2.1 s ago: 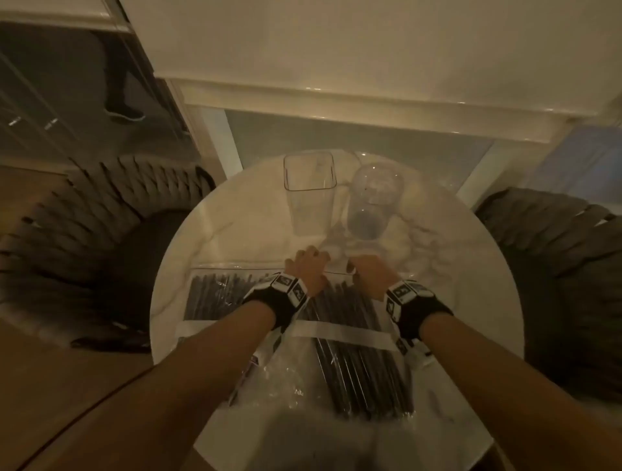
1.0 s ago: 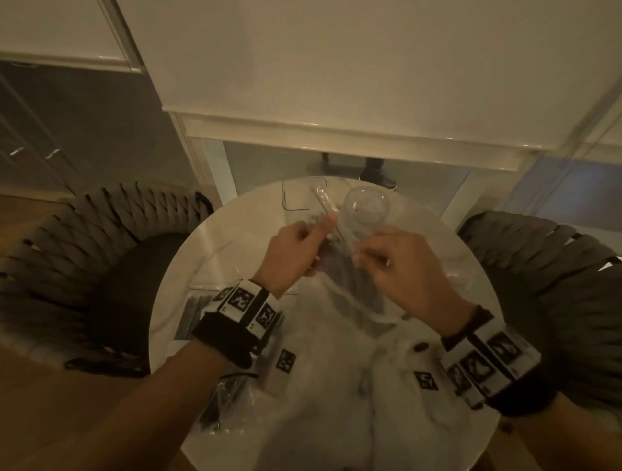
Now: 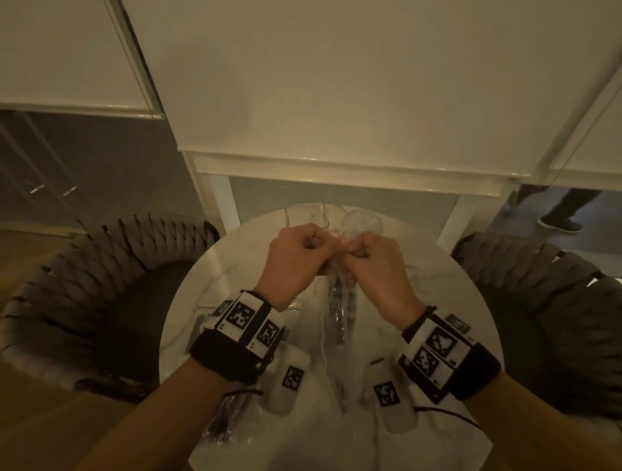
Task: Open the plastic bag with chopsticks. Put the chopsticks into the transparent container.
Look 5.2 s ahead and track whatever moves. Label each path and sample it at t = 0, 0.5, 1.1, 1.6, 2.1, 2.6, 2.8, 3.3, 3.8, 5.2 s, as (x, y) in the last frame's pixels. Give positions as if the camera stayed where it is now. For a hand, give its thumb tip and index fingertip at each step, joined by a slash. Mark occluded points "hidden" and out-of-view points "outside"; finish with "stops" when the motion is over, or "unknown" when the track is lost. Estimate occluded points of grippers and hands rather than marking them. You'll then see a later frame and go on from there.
clear zip plastic bag: (338, 311) (352, 328) (342, 321) (340, 316) (336, 314) (339, 318) (344, 288) (343, 302) (345, 295) (331, 293)
bundle of black wrapped chopsticks: (340, 311) (352, 328) (343, 321) (342, 316) (337, 309) (339, 321) (344, 292) (343, 305) (340, 305) (338, 297)
left hand: (345, 237)/(338, 246) (331, 245)/(329, 250) (335, 256)/(348, 256) (326, 264)/(334, 253) (314, 275)/(328, 248) (300, 307)/(312, 256) (303, 294)/(317, 243) (328, 321)/(327, 245) (284, 303)/(315, 251) (327, 317)/(276, 259)
right hand: (336, 249)/(342, 257) (356, 250)/(359, 253) (346, 251)/(353, 242) (358, 261)/(359, 262) (354, 269)/(360, 263) (408, 274)/(400, 269) (404, 260)/(394, 267) (404, 277)/(395, 275) (392, 274)/(388, 279) (376, 297)/(381, 299)

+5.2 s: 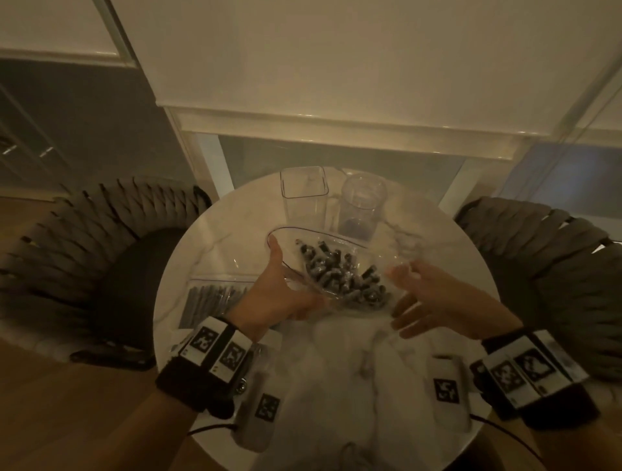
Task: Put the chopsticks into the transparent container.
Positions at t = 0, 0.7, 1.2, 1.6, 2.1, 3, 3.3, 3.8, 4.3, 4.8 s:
clear zip plastic bag: (332, 270) (334, 249) (341, 259) (349, 263) (342, 258) (284, 119) (292, 108) (287, 104) (285, 100) (291, 96)
bundle of black wrapped chopsticks: (340, 275) (336, 250) (336, 261) (350, 264) (335, 248) (282, 111) (294, 107) (291, 107) (294, 117) (301, 131)
left hand: (328, 297)/(271, 232) (323, 286)/(288, 214) (318, 251)/(313, 218) (325, 294)/(317, 228) (328, 240)/(321, 225) (289, 135)/(284, 125) (291, 117)/(287, 112) (298, 142)/(283, 106) (292, 136)/(270, 93) (295, 132)/(267, 76)
right hand: (382, 276)/(386, 276) (375, 209)/(365, 225) (382, 220)/(379, 248) (389, 239)/(383, 259) (386, 217)/(378, 206) (336, 129)/(332, 112) (305, 153)/(309, 104) (298, 133)/(304, 106) (299, 128)/(305, 103) (301, 128)/(310, 106)

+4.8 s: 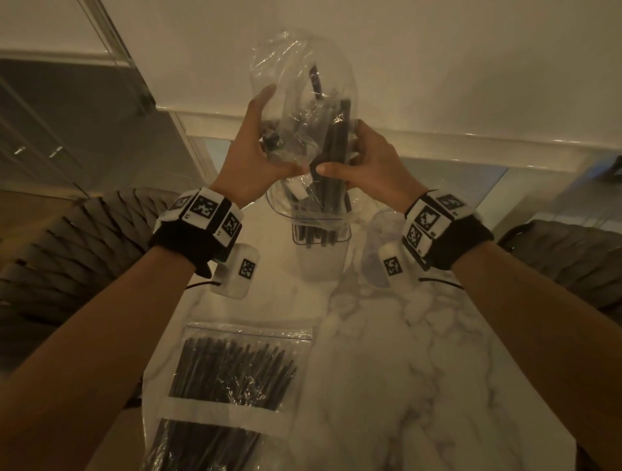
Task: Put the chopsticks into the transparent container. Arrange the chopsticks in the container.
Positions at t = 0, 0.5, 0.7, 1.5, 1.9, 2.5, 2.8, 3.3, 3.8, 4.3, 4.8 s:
clear zip plastic bag: (305, 121) (302, 114) (303, 121) (313, 129) (319, 125) (335, 102) (340, 79) (387, 289) (365, 380) stops
bundle of black wrapped chopsticks: (317, 170) (317, 167) (316, 172) (320, 199) (319, 226) (319, 226) (319, 226) (319, 226) (319, 226) (323, 217) (321, 221)
left hand: (309, 171)/(272, 94) (307, 161)/(270, 85) (307, 166)/(270, 96) (294, 140)/(298, 126) (298, 142)/(292, 128) (303, 129)/(294, 122) (313, 45)/(291, 39) (359, 267)/(351, 265) (314, 327)/(300, 324) (349, 231)/(289, 181) (312, 188)/(299, 155)
right hand: (316, 167)/(331, 132) (312, 159)/(329, 130) (312, 163)/(330, 138) (328, 155)/(340, 135) (356, 152)/(356, 151) (374, 102)/(375, 128) (386, 47)/(387, 83) (416, 285)/(432, 312) (434, 351)/(434, 342) (329, 227)/(342, 184) (343, 200)/(344, 163)

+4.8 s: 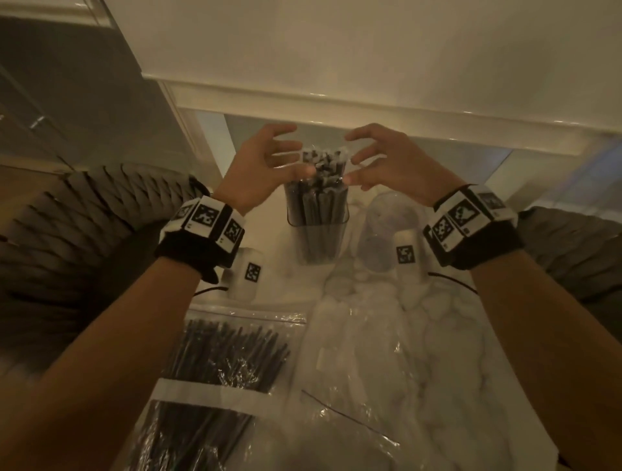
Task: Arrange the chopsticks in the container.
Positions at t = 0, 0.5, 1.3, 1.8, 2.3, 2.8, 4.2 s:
left hand: (309, 166)/(296, 129) (303, 216)/(294, 198) (292, 201)/(266, 182) (328, 191)/(316, 161) (314, 216)/(285, 161) (309, 212)/(311, 177) (288, 180)/(290, 148)
right hand: (343, 180)/(345, 140) (323, 203)/(333, 160) (338, 210)/(354, 173) (334, 151)/(337, 170) (368, 203)/(368, 176) (321, 219)/(340, 187) (318, 183)/(316, 148)

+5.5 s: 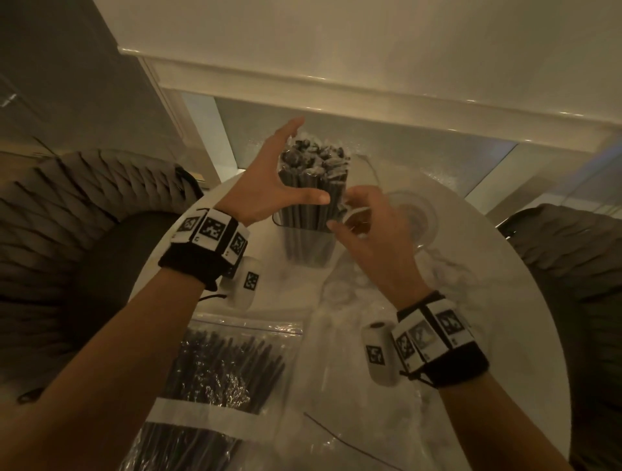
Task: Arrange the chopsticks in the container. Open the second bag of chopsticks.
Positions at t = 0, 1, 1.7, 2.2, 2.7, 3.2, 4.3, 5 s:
zip bag of black chopsticks: (214, 403) (214, 403) (214, 403) (194, 424) outside outside outside outside
left hand: (329, 194)/(302, 121) (328, 198)/(322, 146) (243, 284)/(235, 255) (215, 330)/(208, 304) (223, 355)/(209, 276) (208, 357)/(210, 361) (306, 396)/(291, 381) (231, 386)/(215, 429)
right hand: (334, 219)/(343, 199) (322, 195)/(322, 142) (248, 315)/(238, 292) (234, 330)/(246, 326) (219, 297)/(218, 296) outside/(199, 433) (308, 410)/(295, 417) (354, 347)/(352, 361)

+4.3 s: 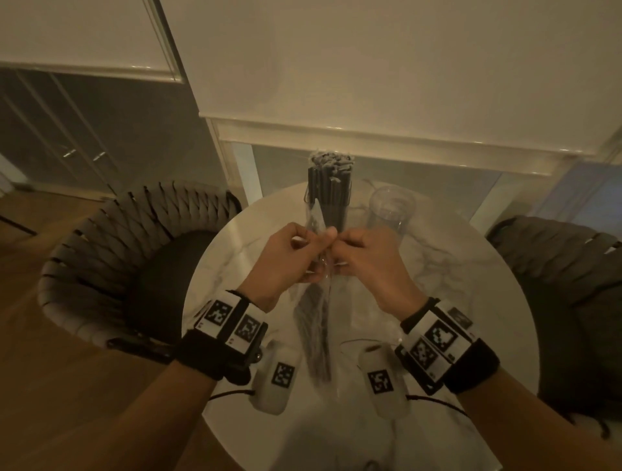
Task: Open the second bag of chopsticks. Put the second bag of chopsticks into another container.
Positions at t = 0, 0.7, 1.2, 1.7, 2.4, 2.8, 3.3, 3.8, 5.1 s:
zip bag of black chopsticks: (317, 306) (327, 291) (330, 281) (314, 277) (310, 269) (309, 262) (315, 269) (326, 274) (334, 221)
left hand: (330, 230)/(321, 244) (292, 235)/(288, 239) (265, 275)/(293, 238) (261, 264)/(272, 241) (298, 267)/(272, 238) (277, 290)/(265, 218) (292, 304)/(277, 235) (313, 317)/(304, 247) (304, 222)/(298, 218)
right hand: (330, 242)/(324, 250) (354, 226)/(353, 230) (380, 237)/(373, 220) (384, 239)/(380, 234) (317, 278)/(324, 229) (350, 233)/(349, 206) (337, 233)/(337, 248) (350, 261)/(341, 264) (384, 197)/(372, 198)

